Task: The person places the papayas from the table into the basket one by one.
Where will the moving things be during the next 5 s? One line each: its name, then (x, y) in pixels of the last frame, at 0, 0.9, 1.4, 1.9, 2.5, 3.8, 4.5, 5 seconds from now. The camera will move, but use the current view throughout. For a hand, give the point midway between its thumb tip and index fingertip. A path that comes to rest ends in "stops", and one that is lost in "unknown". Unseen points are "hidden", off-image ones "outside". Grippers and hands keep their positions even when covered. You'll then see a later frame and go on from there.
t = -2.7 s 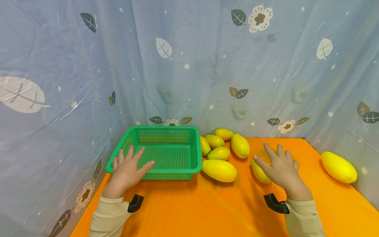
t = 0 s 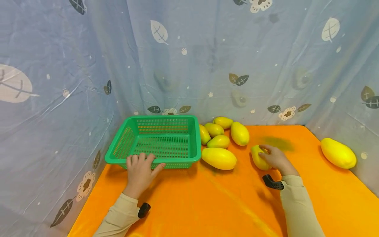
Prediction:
small yellow papaya: (261, 157) (174, 139) (165, 149) stops
long yellow papaya: (219, 159) (219, 159) (219, 159) (219, 159) (219, 159) (217, 158) (227, 137) (186, 131)
right hand: (261, 150) (179, 131) (173, 139) (211, 125) (266, 130) (225, 151) (236, 130) (192, 123)

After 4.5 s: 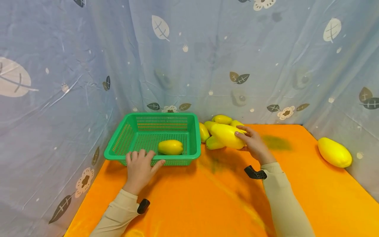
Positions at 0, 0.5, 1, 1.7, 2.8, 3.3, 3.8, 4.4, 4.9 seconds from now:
long yellow papaya: (229, 136) (188, 129) (175, 139) (174, 139) (175, 135) stops
large yellow papaya: (335, 153) (335, 153) (335, 153) (335, 153) (335, 153) (335, 151) (334, 151) (314, 115) (229, 102)
right hand: (236, 129) (192, 121) (176, 136) (179, 134) (322, 131) (350, 152) (348, 153) (325, 114) (241, 98)

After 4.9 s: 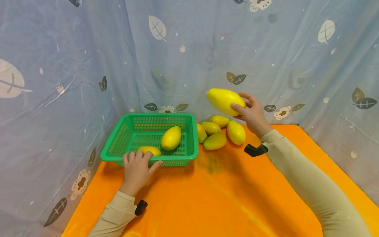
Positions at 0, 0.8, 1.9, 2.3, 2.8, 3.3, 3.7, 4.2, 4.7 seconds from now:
large yellow papaya: (226, 102) (168, 145) stops
large yellow papaya: (236, 132) (236, 132) (236, 132) (236, 132) (236, 132) (233, 132) (234, 133) (233, 120) (200, 113)
right hand: (237, 98) (175, 140) (191, 125) (231, 104) (246, 123) (241, 127) (242, 127) (240, 113) (206, 105)

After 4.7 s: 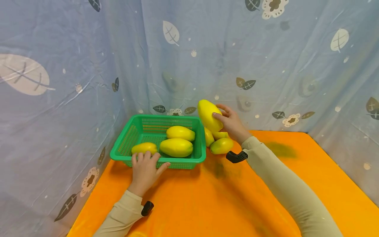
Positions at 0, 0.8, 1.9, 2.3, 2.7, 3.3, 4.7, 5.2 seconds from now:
large yellow papaya: (210, 116) (169, 147) stops
small green-tipped yellow papaya: (221, 146) (221, 146) (221, 146) (221, 146) (221, 146) (220, 147) (189, 131) (188, 133)
right hand: (216, 109) (178, 142) (229, 116) (248, 124) (244, 133) (227, 139) (197, 123) (198, 124)

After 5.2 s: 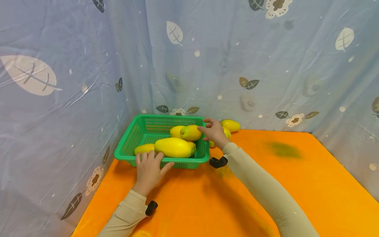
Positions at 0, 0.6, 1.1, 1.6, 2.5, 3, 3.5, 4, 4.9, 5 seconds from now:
small yellow papaya: (212, 143) (212, 143) (212, 143) (210, 133) (210, 115) (181, 117) (156, 126) stops
right hand: (201, 124) (216, 114) (216, 129) (211, 134) (219, 113) (191, 118) (185, 123) (194, 120) (235, 124) (233, 127)

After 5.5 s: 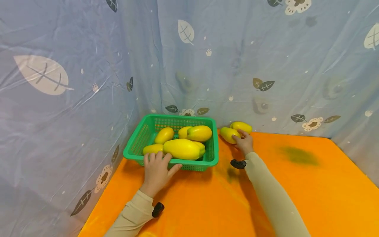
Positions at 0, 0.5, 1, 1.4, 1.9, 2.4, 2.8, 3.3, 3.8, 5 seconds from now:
small greenish-yellow papaya: (230, 136) (230, 121) (193, 121) (185, 130) (168, 138) stops
right hand: (237, 133) (237, 119) (201, 117) (193, 126) (199, 124) (229, 113) (252, 118) (250, 124) (246, 124) (242, 125)

